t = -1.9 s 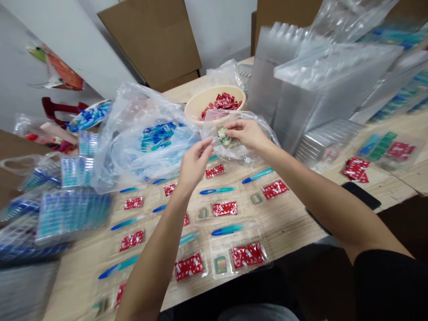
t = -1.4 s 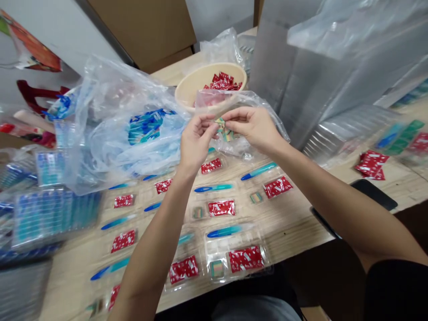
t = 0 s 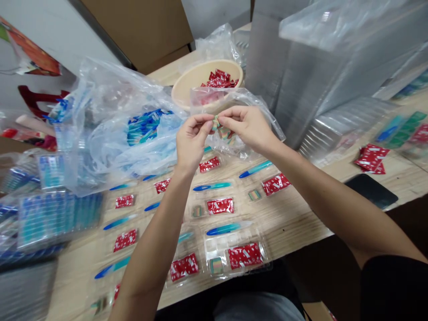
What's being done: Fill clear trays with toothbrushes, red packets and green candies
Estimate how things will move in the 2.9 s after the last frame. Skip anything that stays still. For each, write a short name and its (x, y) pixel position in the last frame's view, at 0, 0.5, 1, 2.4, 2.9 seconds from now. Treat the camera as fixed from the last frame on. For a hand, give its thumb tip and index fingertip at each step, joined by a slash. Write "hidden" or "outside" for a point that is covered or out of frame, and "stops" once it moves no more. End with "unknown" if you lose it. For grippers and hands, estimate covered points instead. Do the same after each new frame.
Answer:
small stack of green candies: (217, 124) (213, 124) (213, 128) (201, 148) (204, 147)
left hand: (213, 121)/(213, 119) (210, 117)/(210, 120) (213, 123)/(212, 125) (200, 142)/(196, 142) (198, 145)/(194, 141)
right hand: (214, 118)/(214, 122) (211, 132)/(210, 122) (214, 127)/(206, 119) (227, 138)/(220, 139) (209, 144)/(200, 140)

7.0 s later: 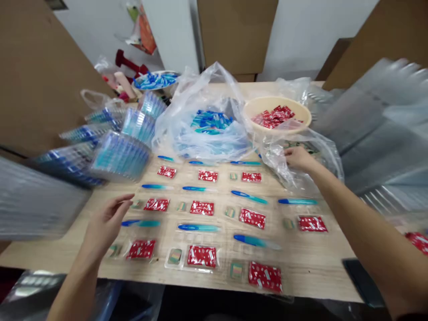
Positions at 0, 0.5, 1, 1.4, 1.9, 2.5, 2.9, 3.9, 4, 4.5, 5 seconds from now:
small stack of green candies: hidden (294, 157) (333, 160) (336, 162) (332, 161) (343, 162) (336, 155) (321, 159) (322, 161) (320, 160) (213, 159)
left hand: (133, 201)/(134, 198) (227, 179)/(225, 176) (301, 159)/(301, 157) (302, 160)/(303, 160) (295, 153)/(296, 153) (313, 157)/(310, 160) (310, 158)/(304, 154) (294, 158)/(296, 156) (293, 159)/(298, 157) (298, 160)/(303, 159) (214, 158)/(216, 162)
right hand: (278, 162)/(276, 163) (283, 159)/(281, 158) (309, 162)/(309, 159) (310, 161)/(311, 154) (312, 161)/(311, 157) (314, 160)/(314, 161) (311, 155)/(302, 151) (296, 162)/(298, 164) (298, 163)/(299, 165) (304, 165)/(303, 165) (296, 164)/(297, 168)

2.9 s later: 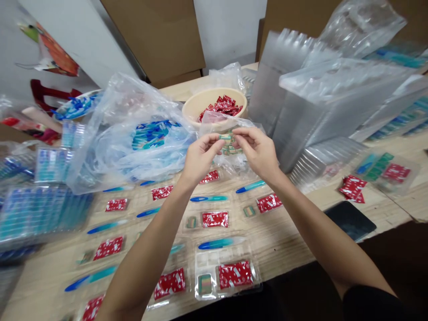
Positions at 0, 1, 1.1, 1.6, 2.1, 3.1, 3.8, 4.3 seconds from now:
small stack of green candies: (227, 137) (224, 144) (225, 145) (226, 144) (130, 177) hidden hidden hidden
left hand: (228, 143)/(225, 140) (222, 146)/(225, 143) (223, 147)/(227, 143) (228, 147)/(232, 144) (149, 172)/(152, 176) (131, 196)/(137, 191) (138, 193)/(140, 195) (146, 184)/(151, 181)
right hand: (234, 138)/(226, 137) (226, 150)/(230, 151) (227, 150)/(230, 151) (228, 152)/(232, 150) (230, 150)/(232, 154) (226, 151)/(227, 154) (218, 156)/(222, 156) (227, 147)/(224, 143)

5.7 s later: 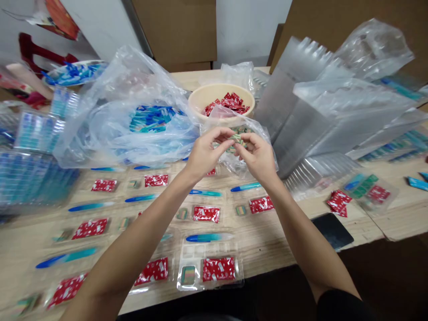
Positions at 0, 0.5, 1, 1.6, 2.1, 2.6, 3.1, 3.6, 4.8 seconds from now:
right hand: (231, 142)/(233, 141) (234, 137)/(231, 139) (235, 142)/(231, 138) (235, 139)/(236, 134) (237, 140)/(238, 132) (234, 139)/(237, 135) (241, 137)/(241, 132) (237, 141)/(235, 139) (235, 144)/(232, 133)

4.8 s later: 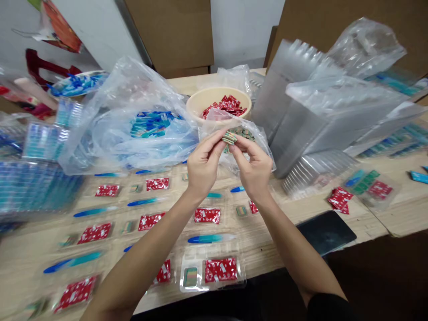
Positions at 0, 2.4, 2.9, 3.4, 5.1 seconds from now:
small stack of green candies: (229, 138) hidden hidden hidden (80, 202)
left hand: (224, 142)/(230, 130) (96, 190)/(90, 192) (87, 192)/(88, 195) (80, 187)/(77, 187) unknown

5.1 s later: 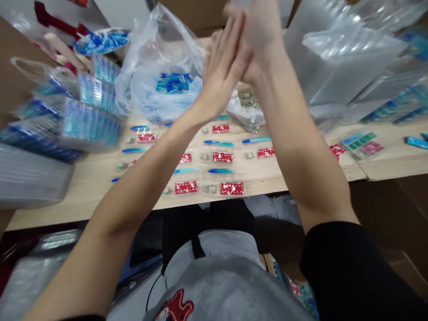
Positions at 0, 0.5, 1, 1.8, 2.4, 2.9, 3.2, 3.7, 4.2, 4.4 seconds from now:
clear tray with blue toothbrush and red packet: (225, 182) (225, 182) (225, 182) (225, 182) (225, 182) (239, 177) (265, 146) (268, 144) (241, 145) (220, 147)
clear tray with blue toothbrush and red packet: (261, 149) (261, 149) (261, 149) (261, 149) (261, 149) (261, 149) (264, 148) (269, 147) (243, 148) (222, 150)

